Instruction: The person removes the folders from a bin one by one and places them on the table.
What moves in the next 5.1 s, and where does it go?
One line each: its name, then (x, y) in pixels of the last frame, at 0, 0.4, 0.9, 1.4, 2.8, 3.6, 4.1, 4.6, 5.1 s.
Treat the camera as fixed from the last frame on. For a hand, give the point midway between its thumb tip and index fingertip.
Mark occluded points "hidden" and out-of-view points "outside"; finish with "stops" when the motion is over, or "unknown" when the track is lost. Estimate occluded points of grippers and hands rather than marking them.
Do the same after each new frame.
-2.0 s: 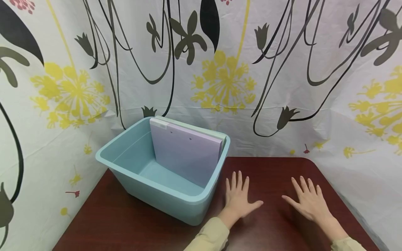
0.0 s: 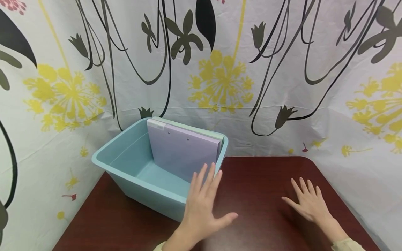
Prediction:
left hand: (233, 191) (206, 185) (175, 183) (148, 175) unknown
right hand: (291, 189) (291, 189) (291, 190) (290, 190) (273, 174) (259, 165) (245, 154) unknown

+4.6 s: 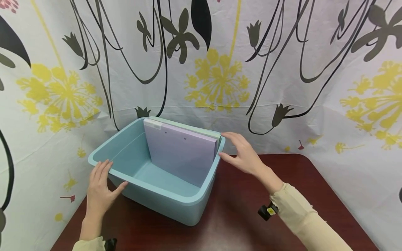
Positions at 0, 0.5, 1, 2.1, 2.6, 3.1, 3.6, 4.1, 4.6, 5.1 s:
purple folder: (180, 151) (180, 151) (180, 151) (178, 151) (177, 151) (176, 150) (173, 144) (170, 136) (172, 122) (183, 107)

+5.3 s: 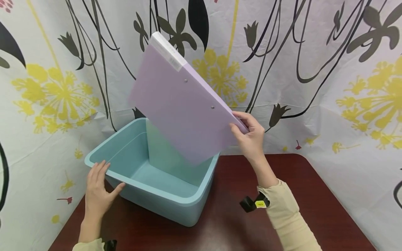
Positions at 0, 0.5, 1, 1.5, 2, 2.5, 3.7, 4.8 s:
purple folder: (184, 105) (203, 89) (229, 81) (258, 82) (267, 94) (266, 117) (257, 160) (252, 173)
right hand: (236, 119) (261, 118) (287, 121) (314, 128) (323, 139) (316, 151) (299, 172) (288, 179)

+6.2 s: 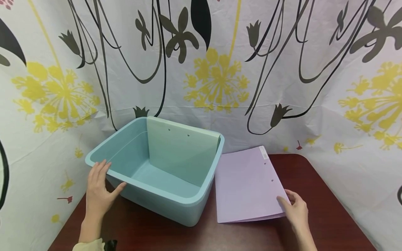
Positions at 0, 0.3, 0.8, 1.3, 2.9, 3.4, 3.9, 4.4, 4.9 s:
right hand: (286, 194) (283, 199) (284, 201) (285, 203) (282, 170) (278, 154) (264, 137) (252, 126) (236, 125)

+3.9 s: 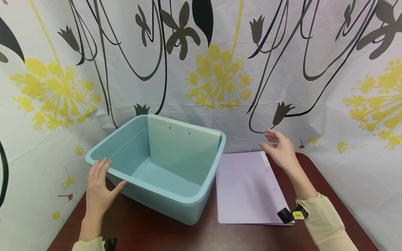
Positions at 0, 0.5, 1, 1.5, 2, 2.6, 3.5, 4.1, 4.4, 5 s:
pale green folder: (183, 148) (183, 148) (183, 148) (183, 148) (183, 148) (183, 148) (182, 148) (183, 145) (182, 140) (182, 121)
right hand: (266, 136) (254, 125) (238, 123) (228, 123) (217, 128) (211, 130) (205, 135) (208, 132) (210, 128) (221, 119)

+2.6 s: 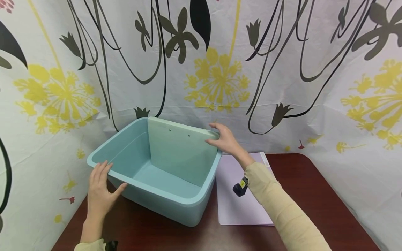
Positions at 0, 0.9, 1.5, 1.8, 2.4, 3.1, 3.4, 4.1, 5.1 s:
pale green folder: (183, 150) (182, 150) (182, 146) (181, 142) (181, 123) (190, 104) (200, 101) (223, 89) (256, 91)
right hand: (210, 132) (205, 137) (207, 133) (209, 129) (220, 120) (241, 116) (251, 116) (275, 115) (309, 125)

